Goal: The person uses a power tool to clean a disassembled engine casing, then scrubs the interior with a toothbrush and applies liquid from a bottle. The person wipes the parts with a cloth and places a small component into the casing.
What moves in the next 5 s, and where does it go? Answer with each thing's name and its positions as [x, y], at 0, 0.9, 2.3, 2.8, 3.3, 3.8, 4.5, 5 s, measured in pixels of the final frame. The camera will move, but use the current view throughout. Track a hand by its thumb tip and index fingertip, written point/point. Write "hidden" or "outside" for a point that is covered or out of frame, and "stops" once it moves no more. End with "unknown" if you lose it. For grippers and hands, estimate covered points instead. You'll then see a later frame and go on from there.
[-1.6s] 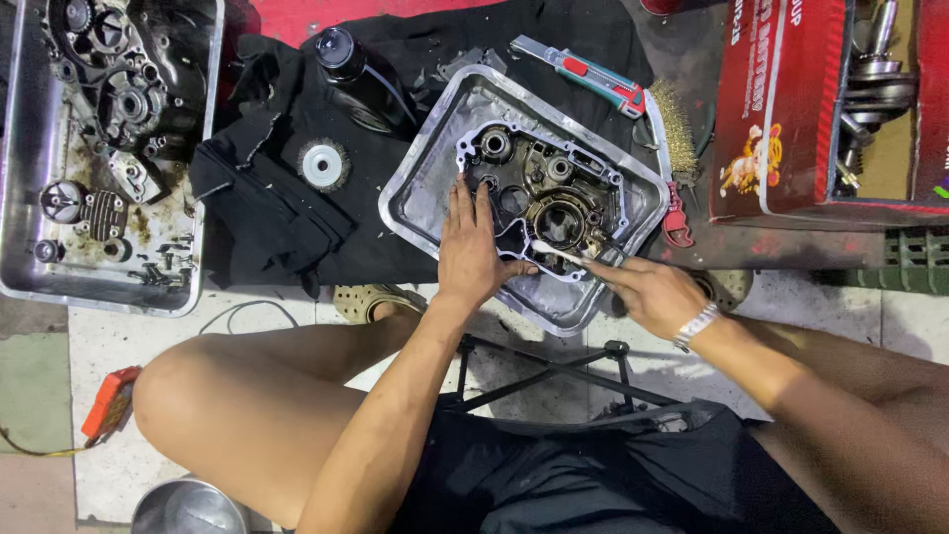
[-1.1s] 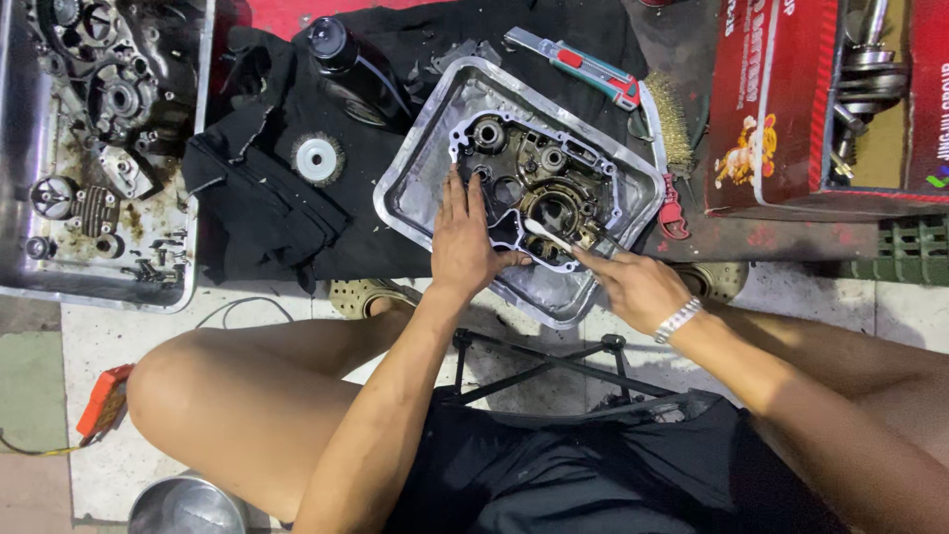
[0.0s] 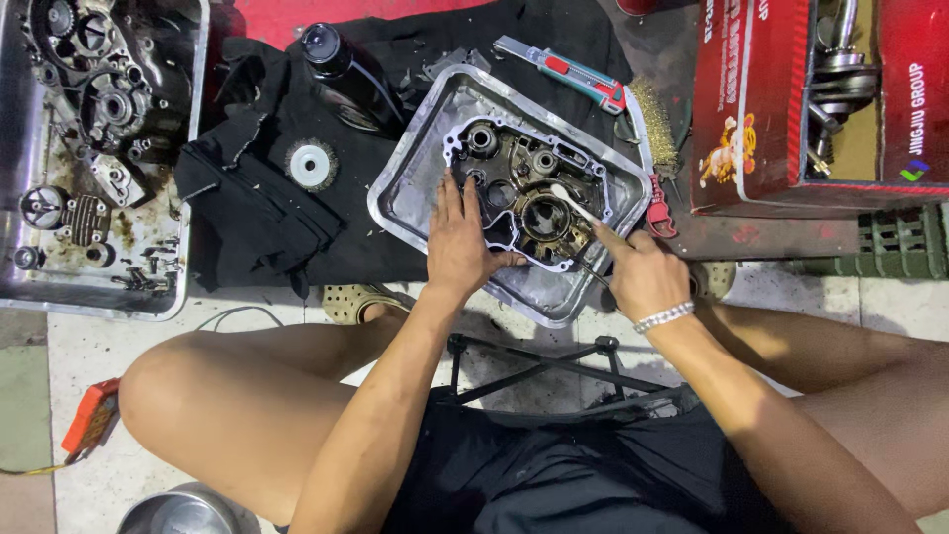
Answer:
toothbrush with white head and green handle: [592, 221] [573, 184] [599, 247] [607, 256] [588, 257] [585, 256] [573, 258] [573, 272]
left hand: [518, 260]/[464, 174] [522, 262]/[466, 175] [524, 260]/[460, 170] [537, 261]/[486, 189] [597, 282]/[595, 298] [589, 292]/[575, 300] [579, 306]/[564, 301] [573, 308]/[556, 321]
right hand: [619, 254]/[595, 224] [588, 187]/[602, 178] [613, 287]/[611, 253] [614, 296]/[620, 263] [603, 317]/[608, 296] [619, 288]/[609, 223] [618, 295]/[603, 227] [618, 301]/[603, 230]

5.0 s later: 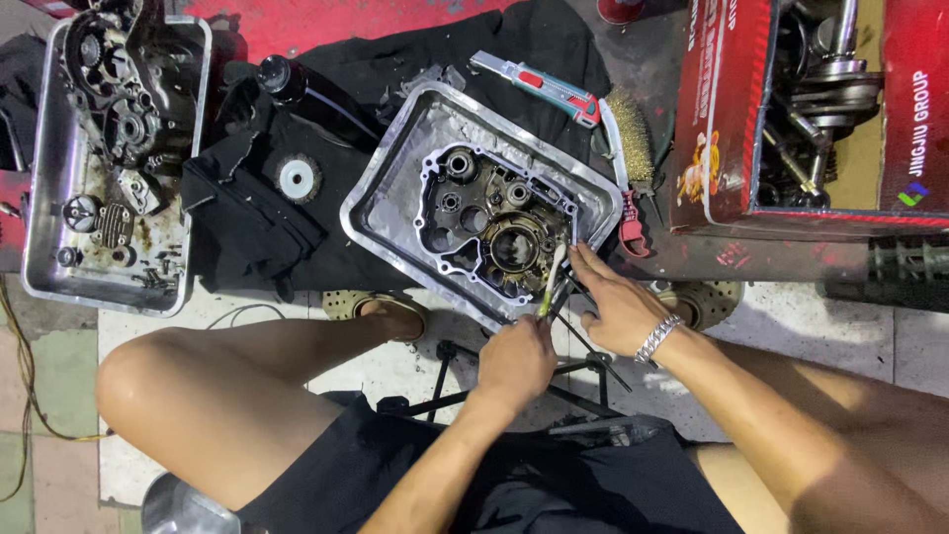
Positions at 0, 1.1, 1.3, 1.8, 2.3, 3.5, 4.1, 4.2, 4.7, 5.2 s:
toothbrush with white head and green handle: [549, 288] [567, 288] [545, 314] [542, 307] [593, 276] [588, 247] [589, 281] [596, 282] [589, 292] [577, 271]
engine casing half with bearings and long studs: [497, 221] [489, 222] [492, 233] [496, 226] [478, 199] [477, 207] [486, 211] stops
left hand: [542, 326]/[529, 336] [540, 288]/[539, 311] [438, 258]/[425, 262] [451, 265]/[436, 272] [477, 260]/[419, 235] [505, 300]/[430, 245] stops
right hand: [590, 321]/[580, 246] [586, 335]/[582, 274] [564, 322]/[576, 322] [528, 318]/[546, 308] [598, 311]/[598, 269] [576, 277]/[587, 256] [595, 290]/[596, 284] [591, 285]/[597, 276] [593, 325]/[596, 304] [585, 309]/[579, 276]

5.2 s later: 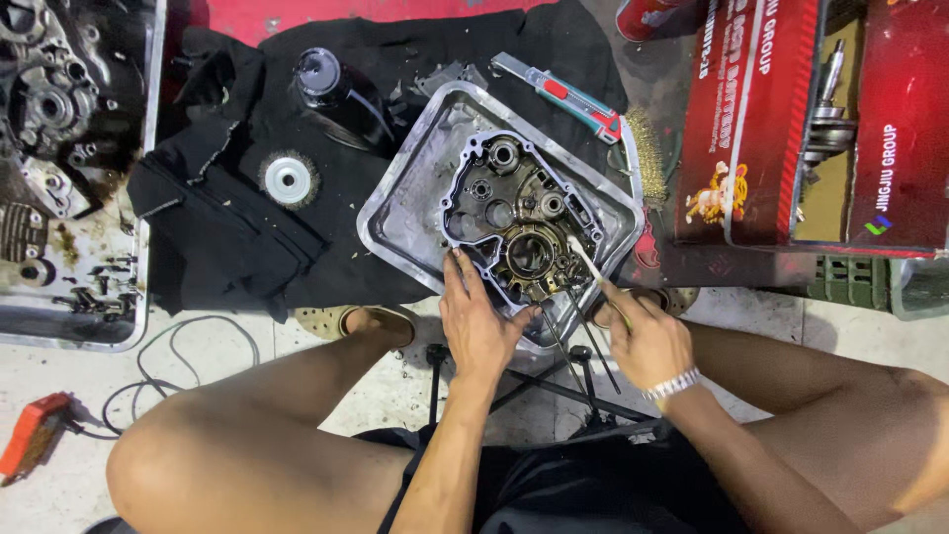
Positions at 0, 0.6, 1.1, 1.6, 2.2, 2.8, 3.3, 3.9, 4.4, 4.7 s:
toothbrush with white head and green handle: [601, 279] [605, 280] [625, 260] [616, 228] [629, 265] [627, 268] [607, 234] [596, 235] [597, 231] [609, 250]
right hand: [614, 317]/[605, 284] [621, 316]/[612, 285] [638, 301]/[627, 260] [638, 257]/[621, 225] [646, 294]/[640, 267] [634, 294]/[636, 269] [618, 263]/[618, 240] [601, 260]/[605, 239] [607, 262]/[609, 238] [616, 288]/[616, 266]

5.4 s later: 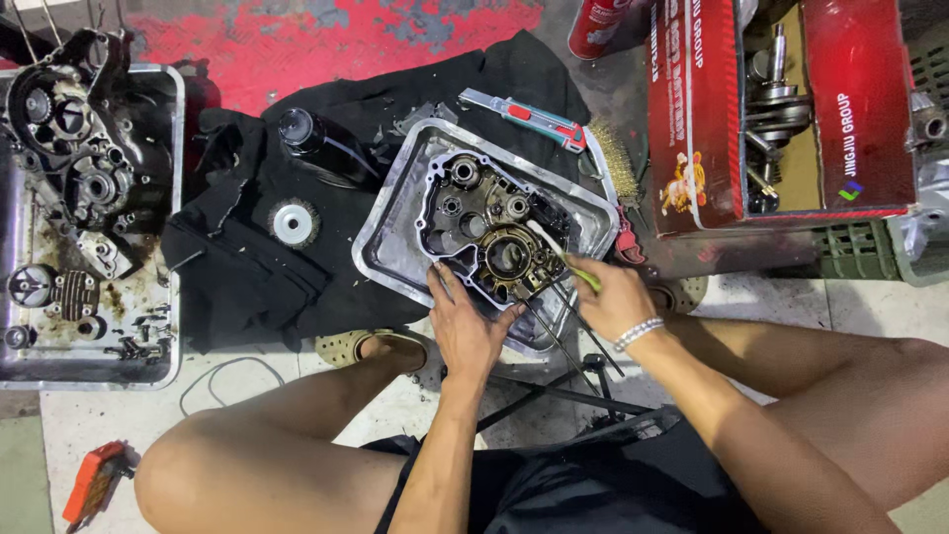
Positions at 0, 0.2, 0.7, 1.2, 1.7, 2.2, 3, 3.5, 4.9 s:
toothbrush with white head and green handle: [565, 257] [577, 269] [568, 276] [575, 281] [564, 292] [563, 305] [558, 307] [563, 321] [555, 306]
right hand: [578, 282]/[569, 255] [583, 288]/[580, 270] [578, 303]/[574, 275] [583, 306]/[580, 280] [575, 318]/[567, 289] [573, 338]/[567, 309] [576, 333]/[558, 313] [591, 347]/[567, 320] [581, 324]/[545, 304]

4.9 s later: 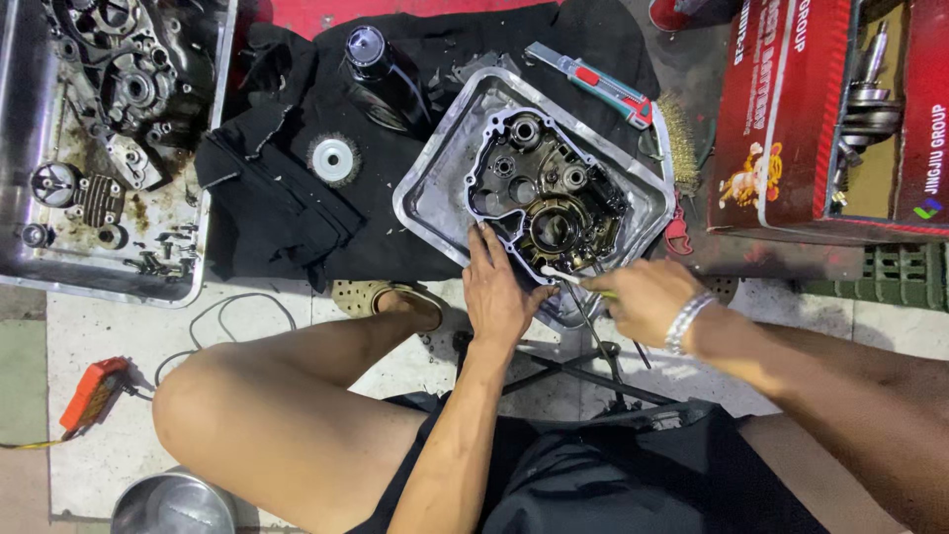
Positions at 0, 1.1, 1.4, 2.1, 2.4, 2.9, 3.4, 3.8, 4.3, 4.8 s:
toothbrush with white head and green handle: [590, 285] [557, 260] [584, 239] [582, 232] [583, 242] [584, 249] [586, 288] [583, 286] [579, 289] [558, 266]
right hand: [615, 305]/[579, 281] [575, 290]/[560, 258] [592, 267]/[588, 236] [594, 264]/[585, 236] [590, 276]/[585, 243] [589, 289]/[588, 248] [591, 326]/[586, 287] [594, 329]/[588, 291] [586, 322]/[584, 291] [573, 291]/[562, 265]

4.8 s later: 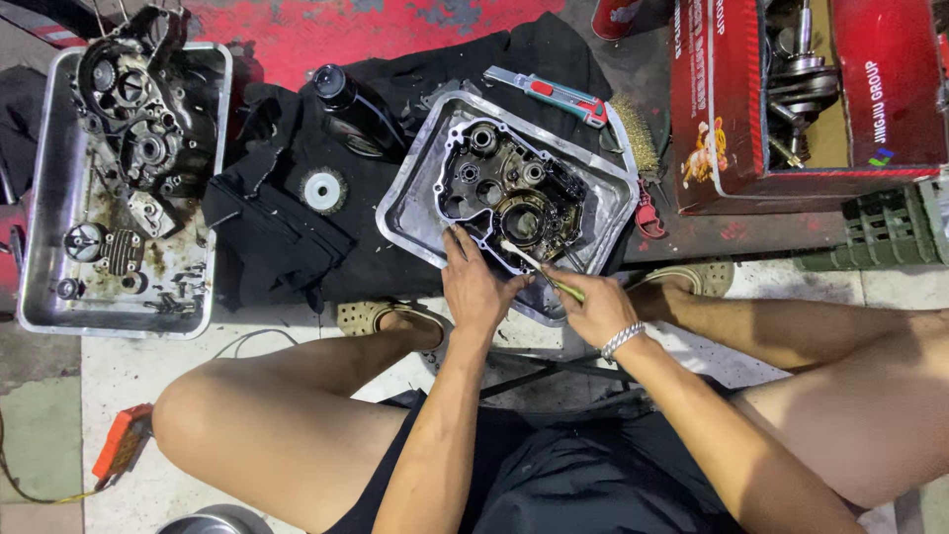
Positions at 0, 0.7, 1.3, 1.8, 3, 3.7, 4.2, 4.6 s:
toothbrush with white head and green handle: [543, 270] [532, 249] [560, 248] [576, 213] [601, 214] [601, 209] [605, 212] [600, 206]
right hand: [559, 291]/[546, 268] [545, 273]/[532, 248] [575, 282]/[563, 251] [588, 240]/[581, 213] [613, 245]/[606, 218] [613, 239]/[605, 217] [619, 246]/[608, 220] [618, 238]/[605, 214]

